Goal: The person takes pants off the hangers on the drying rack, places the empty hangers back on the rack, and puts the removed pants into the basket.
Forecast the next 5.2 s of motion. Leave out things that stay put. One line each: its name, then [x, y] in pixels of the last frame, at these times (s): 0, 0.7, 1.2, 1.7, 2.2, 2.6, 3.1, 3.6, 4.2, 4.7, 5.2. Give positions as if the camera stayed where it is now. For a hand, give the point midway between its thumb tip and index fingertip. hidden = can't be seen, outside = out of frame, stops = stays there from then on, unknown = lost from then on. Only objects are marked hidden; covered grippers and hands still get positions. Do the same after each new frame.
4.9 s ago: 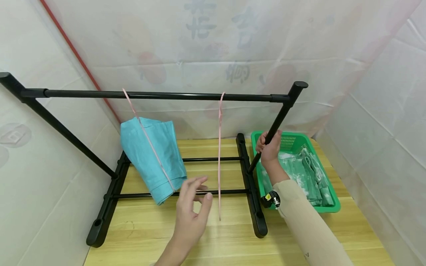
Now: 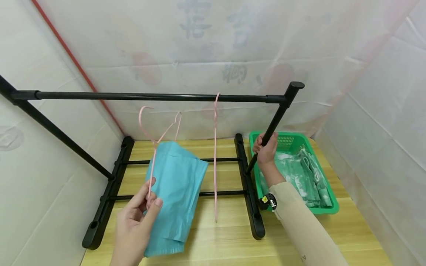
pink clothes hanger: [158, 148] [166, 154] [168, 154] [167, 151] [169, 150] [170, 149] [167, 150] [170, 151] [168, 153] stops
folded light blue pants: [174, 197] [179, 203] [180, 202] [181, 200] [182, 198] [183, 197] [182, 198] [187, 201] stops
left hand: [158, 189] [164, 192] [167, 191] [167, 190] [169, 189] [169, 188] [168, 189] [166, 189] [160, 190] stops
right hand: [273, 139] [271, 137] [269, 153] [218, 174] [203, 185] [198, 188] [196, 188] [198, 193] [198, 198] [200, 196] [200, 192]

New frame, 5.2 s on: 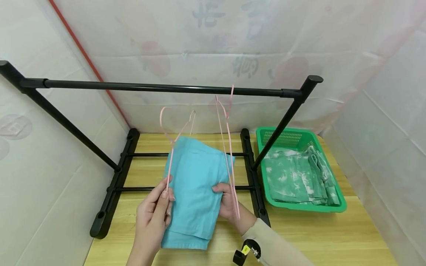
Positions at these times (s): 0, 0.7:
folded light blue pants: [195, 192] [185, 188]
right hand: [208, 187] [197, 188]

